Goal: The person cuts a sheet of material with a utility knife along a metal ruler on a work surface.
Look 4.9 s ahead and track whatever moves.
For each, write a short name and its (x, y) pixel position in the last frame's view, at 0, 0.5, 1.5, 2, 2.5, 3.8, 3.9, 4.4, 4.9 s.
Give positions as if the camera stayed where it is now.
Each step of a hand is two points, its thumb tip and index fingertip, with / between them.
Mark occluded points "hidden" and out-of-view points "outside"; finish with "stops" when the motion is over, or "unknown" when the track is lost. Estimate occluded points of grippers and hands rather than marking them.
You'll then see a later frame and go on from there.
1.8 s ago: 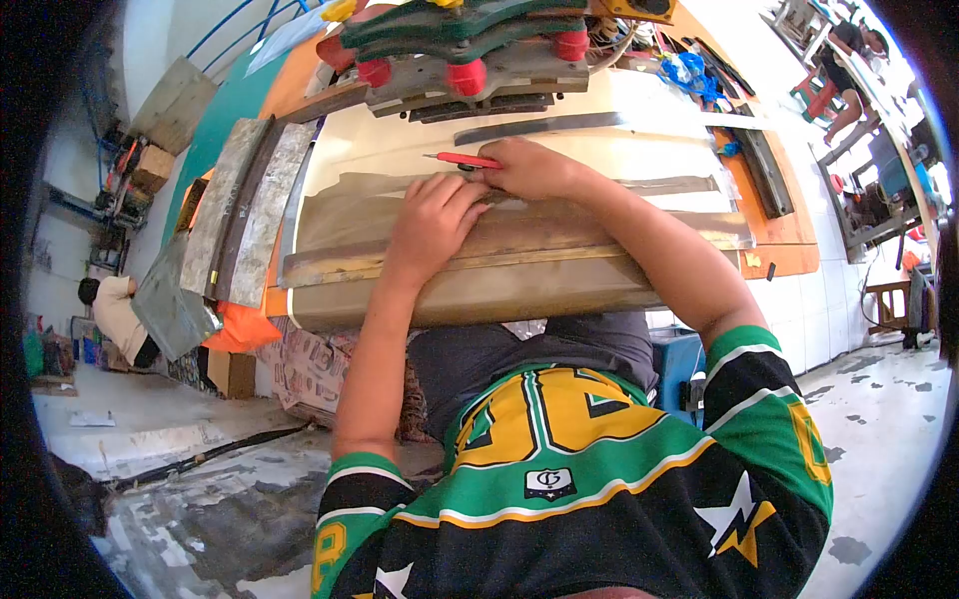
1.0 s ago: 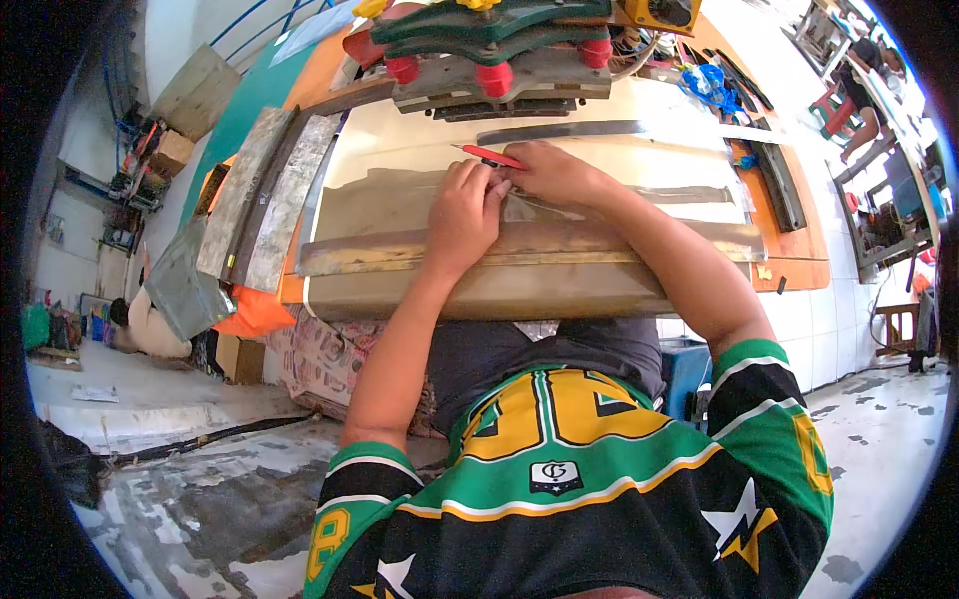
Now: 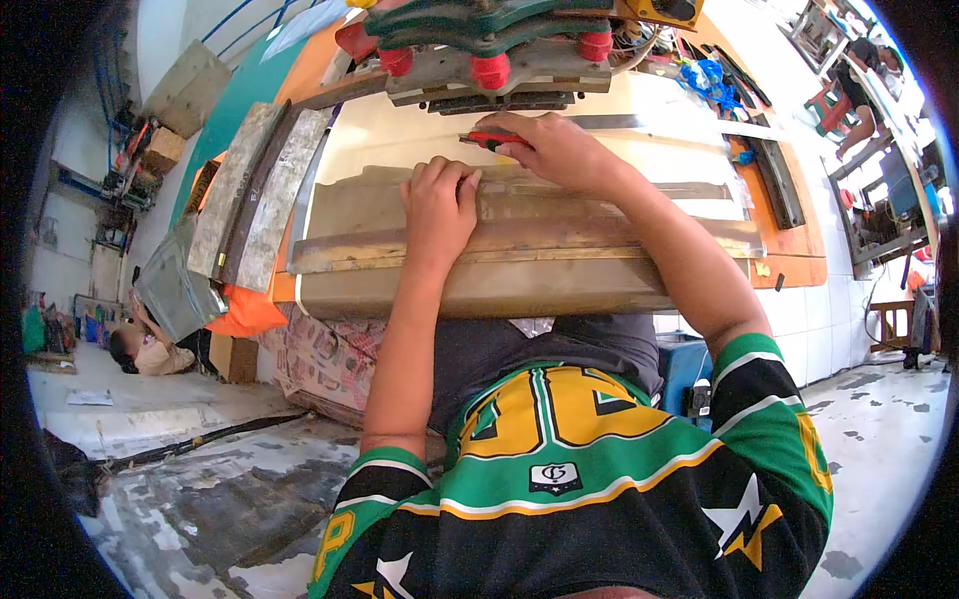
red utility knife: (506, 141) (499, 143) (490, 159) (488, 161) (484, 163) (467, 169) (471, 169) (465, 169) (473, 147)
left hand: (473, 178)/(470, 178) (435, 158)/(433, 164) (426, 160)/(424, 165) (424, 164)/(424, 167) (428, 163)/(428, 161) (420, 162)/(417, 166) (421, 159)/(418, 163) (394, 164)/(402, 172) (363, 177)/(377, 183)
right hand: (501, 149)/(486, 121) (494, 143)/(476, 134) (490, 187)/(487, 171) (489, 192)/(483, 173) (483, 181)/(480, 184) (461, 190)/(466, 178) (461, 189)/(470, 176) (471, 201)/(480, 175) (475, 167)/(494, 157)

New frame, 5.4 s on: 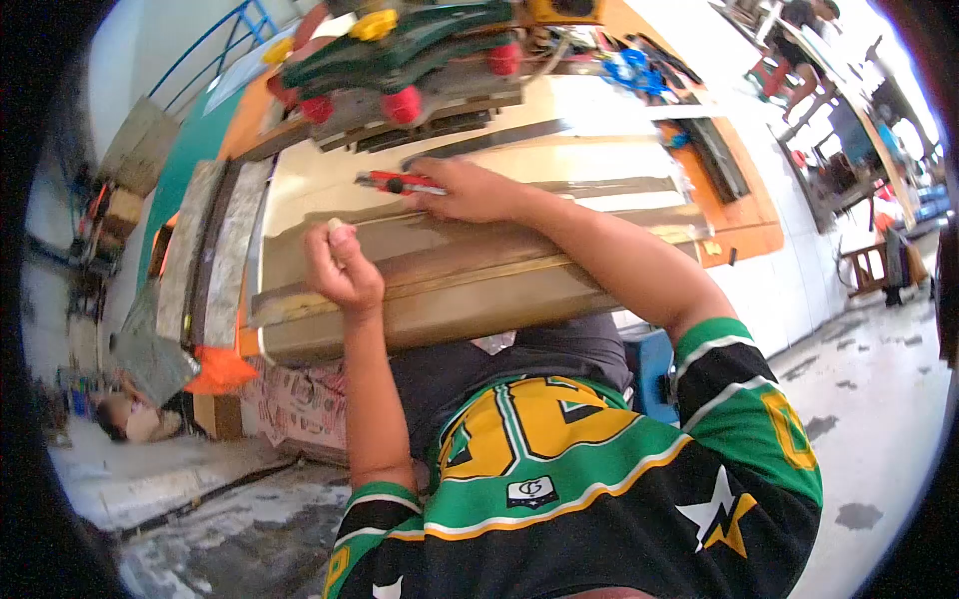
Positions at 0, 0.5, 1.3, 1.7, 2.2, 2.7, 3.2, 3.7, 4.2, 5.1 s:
red utility knife: (403, 184) (403, 191) (402, 195) (404, 195) (404, 196) (401, 191) (399, 195) (398, 200) (395, 206) (407, 210)
left hand: (338, 226)/(346, 230) (378, 216)/(375, 241) (382, 213)/(374, 238) (381, 212)/(373, 241) (379, 211)/(372, 239) (324, 219)/(330, 224) (333, 207)/(340, 207) (338, 206)/(341, 210) (345, 206)/(348, 208) (354, 213)/(355, 212)
right hand: (409, 199)/(419, 182) (407, 211)/(417, 188) (408, 214)/(417, 189) (407, 213)/(416, 189) (407, 215)/(417, 190) (408, 212)/(416, 189) (404, 215)/(412, 195) (404, 224)/(411, 202) (391, 218)/(395, 222) (391, 227)/(418, 225)

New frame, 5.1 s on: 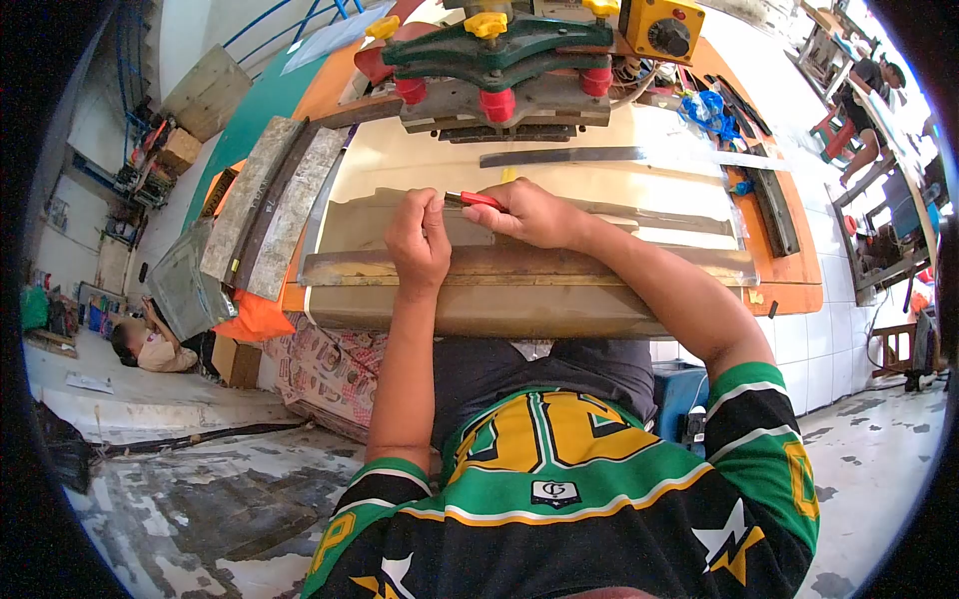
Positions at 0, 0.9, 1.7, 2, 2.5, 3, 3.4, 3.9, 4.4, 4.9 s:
red utility knife: (484, 204) (483, 176) (450, 195) (446, 192) (452, 192) (451, 193) (452, 188) (472, 157) (478, 162) (486, 136)
left hand: (434, 196)/(434, 196) (473, 201)/(461, 201) (443, 190)/(437, 193) (427, 190)/(431, 193) (432, 191)/(434, 185) (430, 193)/(433, 186) (437, 189)/(437, 180) (445, 190)/(447, 182) (449, 189)/(446, 185) (450, 191)/(450, 194)
right hand: (467, 217)/(490, 220) (488, 172)/(473, 194) (466, 241)/(454, 189) (468, 231)/(467, 207) (468, 227)/(482, 202) (467, 227)/(481, 199) (475, 221)/(486, 186) (486, 174)/(490, 164) (485, 175)/(487, 165) (486, 170)/(485, 170)

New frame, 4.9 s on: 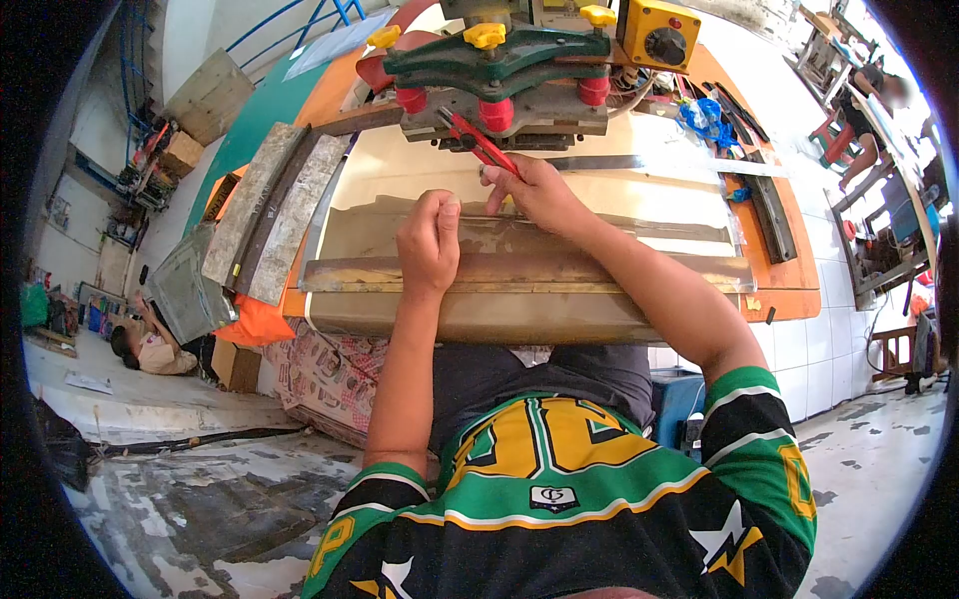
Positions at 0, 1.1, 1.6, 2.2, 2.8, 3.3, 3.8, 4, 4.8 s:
red utility knife: (485, 145) (477, 156) (473, 165) (480, 151) (458, 193) (474, 197) (473, 186) (472, 184) (473, 206)
left hand: (450, 199)/(450, 202) (461, 199)/(454, 212) (462, 203)/(455, 212) (466, 200)/(454, 216) (440, 193)/(435, 190) (452, 197)/(446, 188) (453, 201)/(451, 182) (453, 201)/(452, 184) (433, 196)/(430, 205)
right hand: (485, 179)/(484, 179) (489, 189)/(491, 195) (477, 185)/(486, 189) (485, 173)/(503, 197) (477, 207)/(474, 185) (472, 213)/(475, 198) (469, 195)/(478, 206) (469, 193)/(479, 210) (464, 220)/(478, 224)

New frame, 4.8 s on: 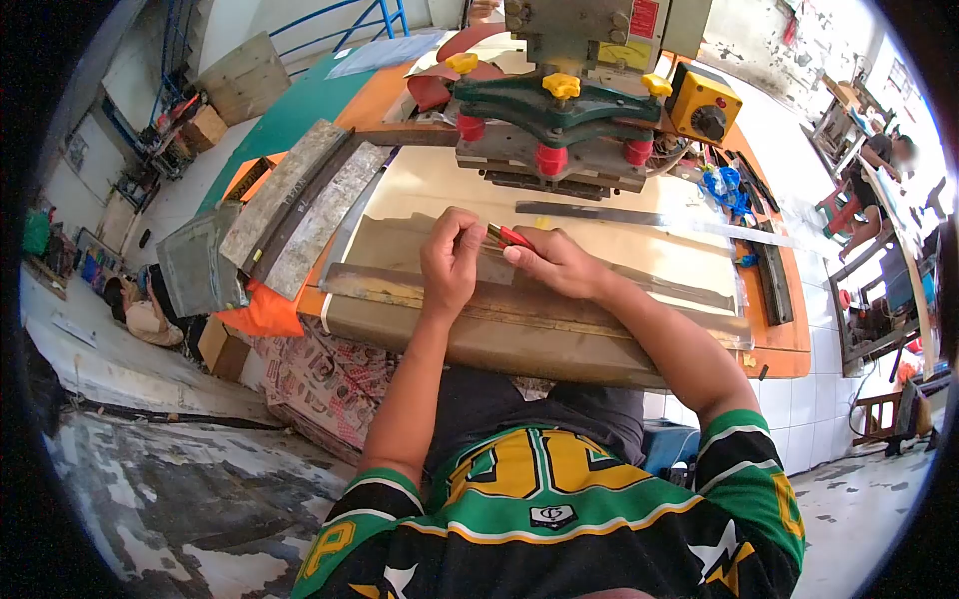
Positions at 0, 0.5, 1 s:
red utility knife: (515, 240) (480, 207) (463, 198)
left hand: (481, 224)/(476, 231) (415, 182)/(435, 186) (459, 177)/(480, 168)
right hand: (506, 251)/(514, 257) (516, 231)/(512, 251) (504, 254)/(509, 265)

